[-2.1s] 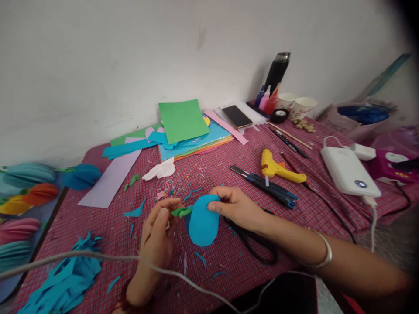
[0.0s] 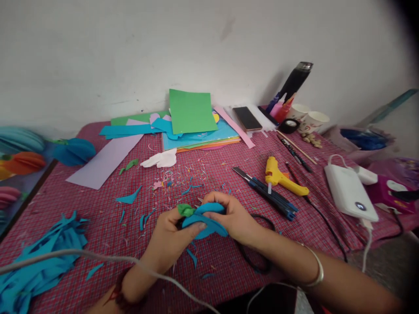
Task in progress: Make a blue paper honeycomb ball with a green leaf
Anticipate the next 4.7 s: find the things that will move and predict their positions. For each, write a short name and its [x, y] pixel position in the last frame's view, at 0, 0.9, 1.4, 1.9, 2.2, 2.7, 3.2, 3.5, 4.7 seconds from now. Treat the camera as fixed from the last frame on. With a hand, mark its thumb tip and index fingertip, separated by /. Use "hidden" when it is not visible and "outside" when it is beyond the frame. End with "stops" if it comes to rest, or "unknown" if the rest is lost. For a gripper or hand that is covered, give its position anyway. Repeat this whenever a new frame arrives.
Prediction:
blue paper honeycomb ball with green leaf: [205, 220] [196, 214] [196, 214] [199, 211] [197, 224] [193, 218] [181, 215] [185, 212] [188, 211]
left hand: [204, 224]/[201, 227] [193, 216]/[191, 223] [197, 218]/[194, 215] [199, 217]/[197, 218] [198, 217]/[195, 223] [199, 214]/[194, 209] [187, 203]/[181, 203] [188, 199]/[183, 197] [177, 207]/[180, 200]
right hand: [201, 217]/[206, 213] [214, 203]/[215, 204] [202, 221]/[206, 217] [202, 219]/[204, 216] [202, 225]/[209, 224] [201, 214]/[217, 220] [226, 202]/[223, 206] [280, 188]/[272, 188] [200, 237]/[195, 219]

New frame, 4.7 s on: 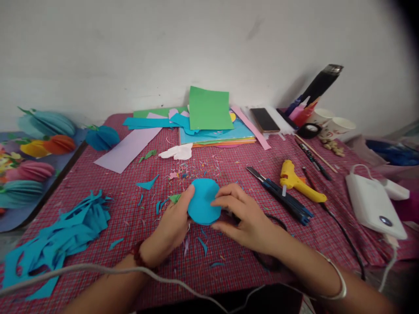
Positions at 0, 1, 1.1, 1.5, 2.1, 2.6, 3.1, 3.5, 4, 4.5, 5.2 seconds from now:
blue paper honeycomb ball with green leaf: [204, 201] [212, 206] [212, 207] [208, 209] [204, 212] [202, 220] [208, 225] [209, 227] [209, 228] [216, 234] [214, 227]
black-handled scissors: [258, 255] [258, 255] [258, 255] [258, 255] [249, 224] [281, 231] [254, 235] [252, 235] [253, 236] [251, 237] [256, 234]
left hand: [193, 196]/[195, 191] [215, 208]/[213, 211] [213, 205]/[207, 213] [214, 208]/[208, 211] [209, 201]/[208, 202] [211, 204]/[205, 203] [214, 211]/[212, 211] [217, 212]/[215, 212] [215, 215]/[216, 217] [222, 224]/[218, 221] [220, 224]/[220, 215]
right hand: [214, 226]/[211, 209] [220, 205]/[223, 211] [219, 205]/[223, 212] [213, 210]/[221, 214] [265, 243]/[251, 221] [306, 286]/[256, 213] [253, 273]/[237, 215] [250, 268]/[238, 217] [256, 263]/[239, 221] [256, 269]/[239, 224] [261, 259]/[243, 222]

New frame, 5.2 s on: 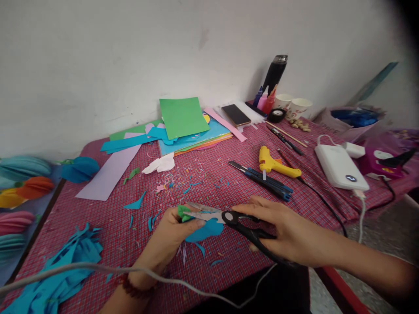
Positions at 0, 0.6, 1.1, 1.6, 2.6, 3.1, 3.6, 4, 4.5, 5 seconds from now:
black-handled scissors: [239, 222] [240, 221] [248, 215] [248, 223] [249, 224] [250, 226] [250, 225] [249, 224] [253, 219] [250, 224]
left hand: [207, 222]/[207, 214] [203, 213]/[203, 210] [200, 211]/[196, 210] [201, 217]/[195, 223] [205, 220]/[195, 225] [205, 219]/[198, 224] [206, 222]/[195, 226] [207, 223]/[196, 226] [204, 222]/[193, 220] [204, 228]/[196, 229]
right hand: [251, 244]/[228, 215] [252, 237]/[229, 213] [255, 234]/[236, 209] [260, 235]/[236, 215] [263, 235]/[238, 216] [262, 243]/[237, 219] [262, 238]/[237, 218] [262, 239]/[238, 220] [265, 234]/[241, 211] [264, 235]/[239, 217]

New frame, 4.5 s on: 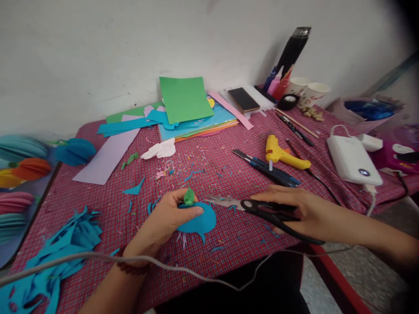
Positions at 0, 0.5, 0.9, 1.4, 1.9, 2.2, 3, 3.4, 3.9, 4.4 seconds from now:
blue paper honeycomb ball with green leaf: [197, 217] [199, 221] [200, 221] [200, 221] [200, 221] [200, 221] [196, 219] [197, 222] [198, 222] [184, 211]
black-handled scissors: [259, 209] [256, 215] [255, 216] [256, 216] [255, 217] [255, 217] [252, 216] [255, 219] [254, 218] [238, 178]
left hand: [205, 210]/[193, 207] [205, 216]/[197, 216] [207, 216]/[198, 218] [207, 216]/[197, 217] [207, 216]/[198, 218] [208, 216]/[198, 218] [203, 214]/[197, 209] [203, 216]/[196, 215] [205, 215]/[200, 212] [188, 205]/[187, 198]
right hand: [269, 225]/[245, 201] [268, 226]/[243, 207] [269, 230]/[242, 209] [270, 227]/[243, 207] [268, 229]/[241, 211] [268, 229]/[241, 210] [262, 228]/[238, 209] [267, 233]/[240, 211] [268, 227]/[241, 209] [252, 192]/[238, 175]

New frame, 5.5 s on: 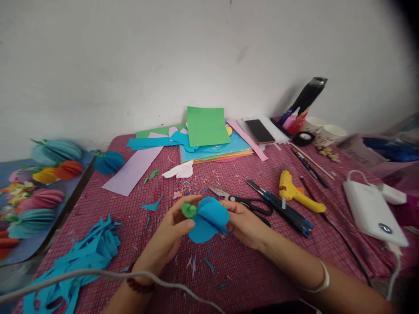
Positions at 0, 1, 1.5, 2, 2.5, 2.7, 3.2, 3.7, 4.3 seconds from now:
blue paper honeycomb ball with green leaf: [208, 219] [218, 227] [212, 226] [201, 214] [209, 220] [210, 219] [218, 217] stops
left hand: [195, 219]/[199, 198] [199, 256]/[202, 227] [207, 223]/[204, 228] [195, 220]/[195, 232] [203, 219]/[200, 229] [200, 219]/[198, 227] [204, 226]/[215, 220] [205, 226]/[215, 227] [205, 224]/[214, 229]
right hand: [217, 211]/[215, 215] [214, 214]/[219, 237] [211, 217]/[209, 232] [207, 249]/[215, 222] [210, 258]/[211, 216] [225, 246]/[216, 213] [228, 211]/[226, 206] [227, 221]/[226, 226] [224, 232]/[226, 226]

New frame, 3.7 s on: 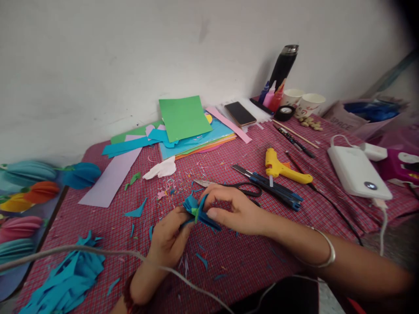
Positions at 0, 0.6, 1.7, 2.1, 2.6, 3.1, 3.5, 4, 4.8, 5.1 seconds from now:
blue paper honeycomb ball with green leaf: [198, 212] [198, 212] [202, 216] [202, 213] [202, 213] [203, 216] [204, 220] [203, 216] [202, 210] [201, 212]
left hand: [189, 222]/[199, 221] [188, 220]/[198, 223] [203, 262]/[192, 224] [201, 232]/[191, 226] [201, 233]/[192, 225] [209, 249]/[195, 229] [203, 253]/[193, 227] [209, 245]/[210, 225] [202, 235]/[193, 229] [206, 234]/[192, 234]
right hand: [206, 213]/[208, 218] [205, 224]/[208, 217] [203, 211]/[211, 217] [203, 210]/[215, 214] [203, 210]/[213, 213] [203, 214]/[213, 217] [202, 216]/[207, 217] [203, 216]/[204, 212] [204, 209]/[213, 214] [205, 210]/[208, 216]

